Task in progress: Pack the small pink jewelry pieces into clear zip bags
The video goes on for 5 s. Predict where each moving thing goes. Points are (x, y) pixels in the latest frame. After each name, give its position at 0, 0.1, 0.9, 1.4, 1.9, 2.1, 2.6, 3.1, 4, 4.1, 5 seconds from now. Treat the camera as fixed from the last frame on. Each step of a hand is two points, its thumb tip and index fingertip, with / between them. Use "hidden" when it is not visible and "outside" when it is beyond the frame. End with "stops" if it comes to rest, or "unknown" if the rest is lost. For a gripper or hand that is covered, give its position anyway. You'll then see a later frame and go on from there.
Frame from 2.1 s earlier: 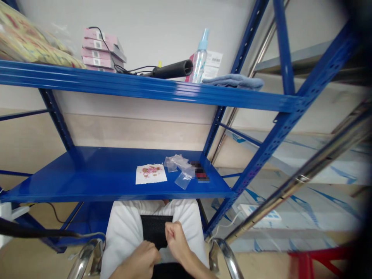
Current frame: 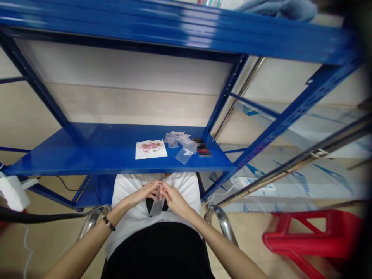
small clear zip bag: (158, 202) (155, 197) hidden hidden hidden hidden (137, 176) (140, 183) (143, 182) (144, 181) (140, 181)
left hand: (158, 183)/(165, 186) (161, 187)/(166, 181) (155, 201)/(159, 200) (155, 196)/(157, 194) (150, 183)/(151, 184) (148, 176)/(146, 178) (144, 168)/(140, 170) (151, 176)/(146, 177) (151, 171)/(150, 173) (152, 169)/(150, 172) (148, 170)/(147, 173)
right hand: (161, 190)/(160, 192) (162, 186)/(160, 188) (155, 209)/(152, 209) (154, 203)/(152, 204) (150, 192)/(147, 192) (149, 190)/(147, 188) (161, 145)/(161, 145) (157, 149)/(159, 149) (154, 147)/(152, 147) (152, 148)/(151, 148) (145, 155)/(142, 157)

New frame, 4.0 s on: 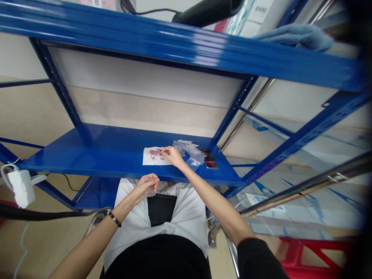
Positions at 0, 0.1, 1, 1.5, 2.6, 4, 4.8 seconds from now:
right hand: (162, 154)/(160, 154) (160, 155)/(159, 155) (153, 162)/(150, 163) (154, 156)/(154, 158) (157, 154)/(156, 155) (155, 155)/(155, 155) (168, 155)/(166, 155)

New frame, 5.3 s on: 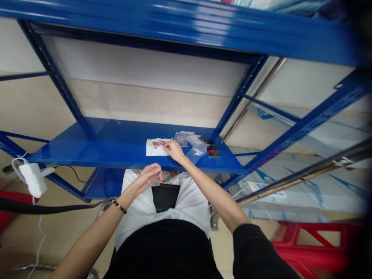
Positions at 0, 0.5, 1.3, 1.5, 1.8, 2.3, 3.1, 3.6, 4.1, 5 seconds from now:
small clear zip bag: (155, 179) (159, 189) (175, 184) (175, 182) (171, 189) (170, 187) (168, 188) (169, 189) (169, 197) (169, 196)
left hand: (161, 169)/(160, 172) (166, 183)/(167, 180) (176, 195)/(175, 192) (174, 190)/(176, 181) (166, 178)/(169, 181) (169, 176)/(167, 182) (166, 177)/(164, 182) (168, 180)/(166, 185) (171, 188)/(169, 192) (167, 185)/(164, 191)
right hand: (165, 148)/(164, 149) (158, 179)/(156, 179) (178, 179)/(178, 180) (179, 176)/(179, 179) (174, 182)/(176, 186) (174, 179)/(174, 187) (174, 181)/(172, 188) (173, 182)/(172, 189) (171, 186)/(173, 191) (177, 187)/(181, 190)

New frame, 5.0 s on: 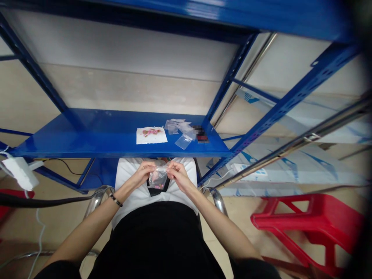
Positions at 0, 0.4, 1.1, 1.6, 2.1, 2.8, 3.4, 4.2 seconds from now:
small clear zip bag: (158, 177) (159, 175) (151, 168) (109, 134) (120, 126) (120, 137) stops
left hand: (156, 168)/(154, 174) (160, 164)/(158, 169) (149, 157)/(145, 161) (110, 124)/(108, 127) (121, 124)/(121, 126) (162, 166)/(166, 163) (155, 177)/(162, 173) (160, 183)/(162, 182)
right hand: (166, 169)/(170, 172) (167, 165)/(170, 168) (165, 167)/(166, 170) (190, 137)/(191, 128) (188, 137)/(186, 135) (158, 161)/(156, 162) (159, 180)/(152, 178) (158, 190)/(157, 190)

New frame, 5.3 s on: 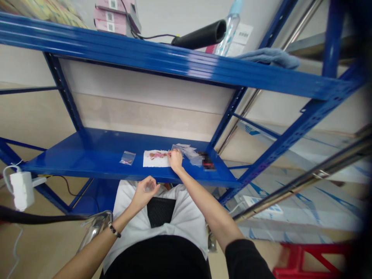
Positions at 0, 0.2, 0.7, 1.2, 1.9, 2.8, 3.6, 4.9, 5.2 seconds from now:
left hand: (159, 185)/(156, 187) (159, 181)/(154, 184) (161, 184)/(156, 184) (154, 176)/(152, 177) (157, 182)/(153, 184) (160, 185)/(155, 185) (157, 180)/(157, 181) (160, 183)/(156, 183) (160, 191)/(158, 189)
right hand: (170, 154)/(169, 155) (168, 154)/(168, 155) (153, 171)/(154, 173) (164, 153)/(161, 154) (165, 153)/(164, 153) (161, 156)/(161, 156) (163, 153)/(162, 153) (150, 167)/(151, 168) (151, 182)/(151, 184)

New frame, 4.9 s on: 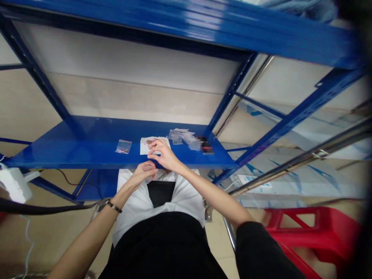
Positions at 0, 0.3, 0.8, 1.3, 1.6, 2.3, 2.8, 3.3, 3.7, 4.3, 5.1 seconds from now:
small clear zip bag: (150, 175) (152, 182) (150, 180) (149, 178) (146, 179) (146, 182) (146, 175) (150, 177) (153, 186) (156, 194) (165, 171)
left hand: (159, 169)/(156, 169) (160, 177)/(158, 175) (157, 169)/(157, 171) (159, 170)/(156, 172) (157, 172)/(154, 172) (158, 175)/(154, 176) (146, 164)/(146, 165) (162, 173)/(157, 172) (160, 179)/(160, 178) (162, 190)/(164, 187) (164, 182)/(166, 186)
right hand: (148, 155)/(149, 155) (150, 169)/(150, 171) (162, 138)/(160, 139) (158, 143)/(158, 143) (158, 141)/(157, 143) (143, 170)/(145, 172) (166, 144)/(164, 144) (160, 143)/(159, 144) (153, 170)/(153, 171) (155, 182)/(153, 183) (170, 175)/(173, 160)

